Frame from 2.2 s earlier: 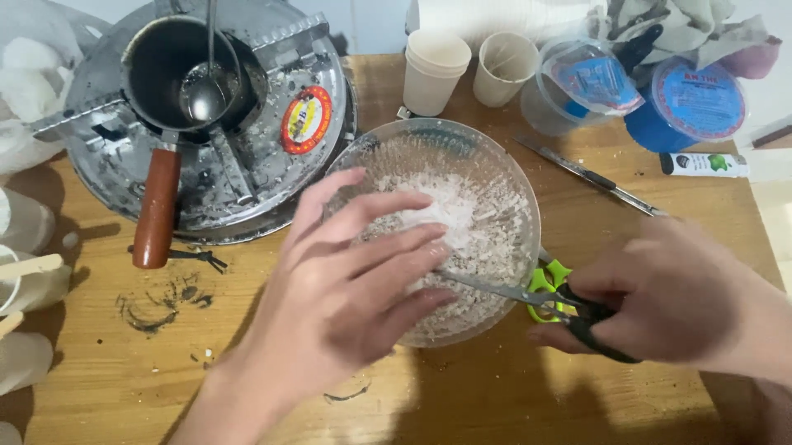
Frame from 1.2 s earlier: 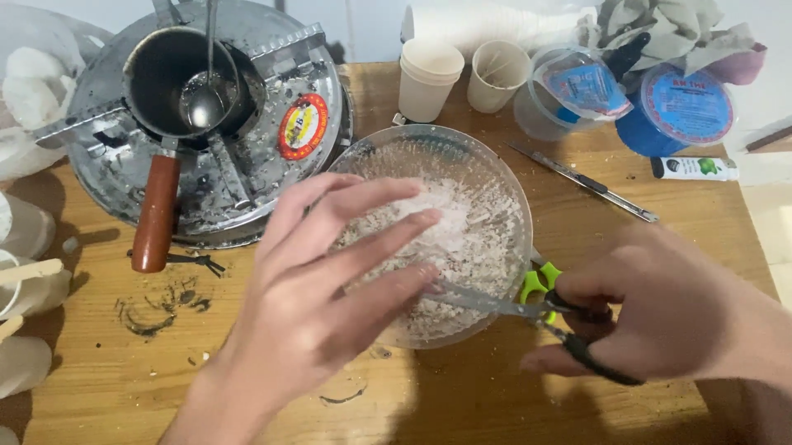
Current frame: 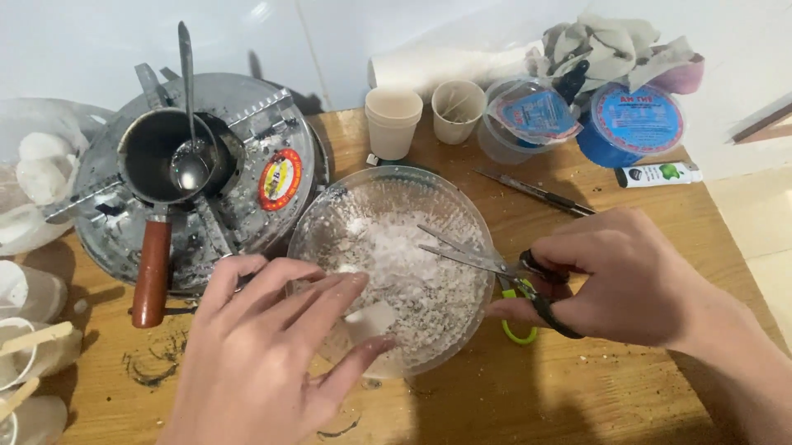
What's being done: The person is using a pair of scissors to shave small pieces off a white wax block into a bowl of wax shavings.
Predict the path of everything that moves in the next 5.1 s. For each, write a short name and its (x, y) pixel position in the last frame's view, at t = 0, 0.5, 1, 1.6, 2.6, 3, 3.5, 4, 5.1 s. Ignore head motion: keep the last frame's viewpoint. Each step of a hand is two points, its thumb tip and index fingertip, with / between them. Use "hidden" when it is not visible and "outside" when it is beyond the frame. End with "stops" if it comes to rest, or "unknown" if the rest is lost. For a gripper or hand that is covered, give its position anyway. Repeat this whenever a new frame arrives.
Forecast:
black-handled scissors: (510, 273) (505, 279) (500, 291) (492, 293) (503, 308) (500, 311) (501, 312) (495, 315) (489, 323)
white wax block: (370, 321) (366, 299) (366, 273) (374, 274) (411, 321) (411, 322) (403, 318) (410, 325) (411, 325)
left hand: (381, 335)/(355, 292) (360, 318)/(357, 275) (378, 297)/(357, 254) (376, 293)/(359, 259) (400, 344)/(411, 321) (400, 342)/(401, 294) (396, 338)/(402, 295) (396, 345)/(397, 309) (397, 342)/(393, 324)
right hand: (494, 314)/(570, 297) (489, 321)/(565, 301) (484, 326)/(558, 306) (479, 339)/(553, 306) (479, 322)/(564, 293) (480, 320)/(569, 298) (479, 324)/(571, 307) (466, 338)/(554, 300) (460, 356)/(542, 312)

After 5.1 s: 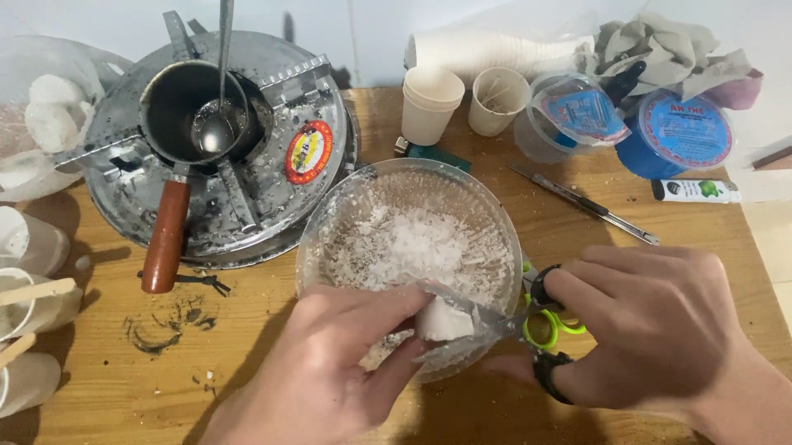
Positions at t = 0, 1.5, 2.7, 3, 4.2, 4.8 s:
black-handled scissors: (517, 326) (520, 308) (501, 318) stops
white wax block: (443, 321) (419, 274) stops
left hand: (426, 337)/(423, 318) (397, 283)/(394, 246) (406, 285)/(403, 255) (399, 279)/(396, 247) (404, 281)/(399, 252) (405, 283)/(398, 250)
right hand: (482, 357)/(576, 321) (487, 363)/(573, 327) (465, 381)/(562, 346) (469, 371)/(564, 358) stops

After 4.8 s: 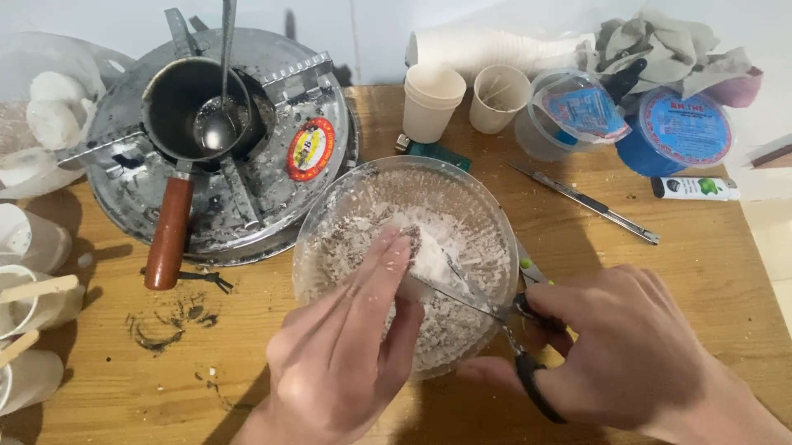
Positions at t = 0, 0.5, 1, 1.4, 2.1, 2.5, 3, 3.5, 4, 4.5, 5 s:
black-handled scissors: (500, 316) (494, 316) (502, 318) (496, 317) (499, 320) (496, 315) (505, 314) (525, 257) (528, 278) (526, 297) (518, 301)
small white wax sliver: hidden hidden hidden hidden hidden hidden hidden (462, 210) (458, 258) (436, 284) (415, 273)
left hand: (405, 280)/(399, 246) (403, 275)/(399, 247) (401, 276)/(390, 243) (402, 280)/(395, 245) (405, 281)/(393, 245) (406, 280)/(402, 250) (422, 285)/(416, 257) (412, 276)/(399, 263) (421, 301)/(411, 245) (430, 316)/(443, 272) (401, 252)/(426, 307)
right hand: (465, 369)/(559, 352) (463, 381)/(558, 354) (464, 383)/(564, 357) (468, 371)/(566, 360) (467, 367)/(567, 356) (462, 383)/(550, 354) (466, 363)/(563, 358) (489, 292)/(591, 302) (487, 292)/(592, 301) (520, 294)/(594, 305) (487, 324)/(579, 332)

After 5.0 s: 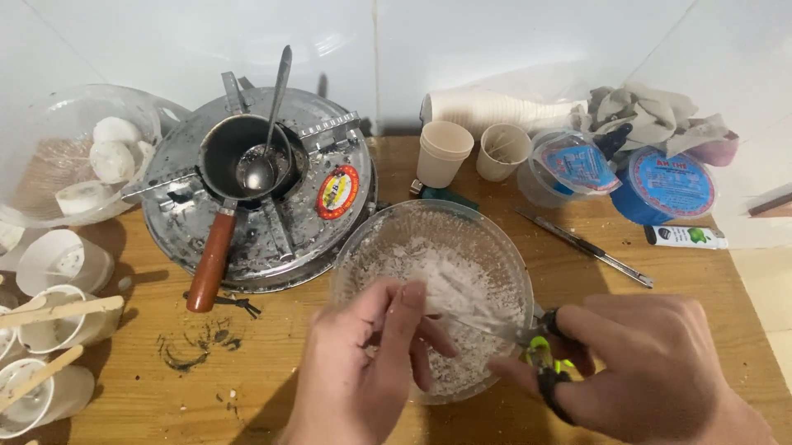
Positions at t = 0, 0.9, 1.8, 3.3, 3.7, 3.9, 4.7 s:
black-handled scissors: (522, 335) (522, 345) (513, 343) (491, 341) (489, 352) (491, 359) (475, 352)
small white wax sliver: (431, 304) (450, 293) (441, 298) hidden hidden hidden hidden
left hand: (420, 285)/(439, 336) (441, 317)/(460, 309) (444, 310)/(457, 323) (441, 310)/(435, 264) (460, 345)/(427, 285) (485, 382)/(427, 298) (416, 281)/(414, 257)
right hand: (494, 356)/(579, 366) (499, 377)/(572, 378) (481, 379)/(571, 383) (444, 394)/(554, 388) (454, 423)/(542, 400) (461, 427)/(554, 407) (435, 401)/(536, 411)

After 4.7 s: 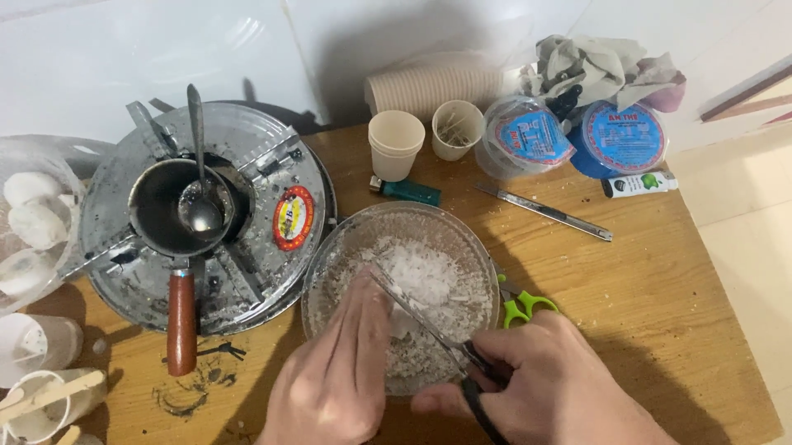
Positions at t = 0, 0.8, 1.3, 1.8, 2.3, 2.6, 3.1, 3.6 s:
black-handled scissors: (450, 347) (443, 338) (443, 329) (439, 318) (439, 330) (439, 328) (439, 323) (442, 313)
left hand: (381, 314)/(375, 292) (387, 315)/(373, 285) (430, 354)/(393, 309) (364, 328)/(390, 329) (399, 336)/(386, 361) (367, 336)/(375, 301) (390, 332)/(396, 326) (376, 326)/(388, 294)
right hand: (421, 399)/(509, 391) (421, 373)/(509, 369) (422, 381)/(515, 369) (429, 350)/(509, 353) (418, 380)/(507, 357) (426, 364)/(507, 353) (417, 366)/(506, 347) (429, 362)/(513, 357)

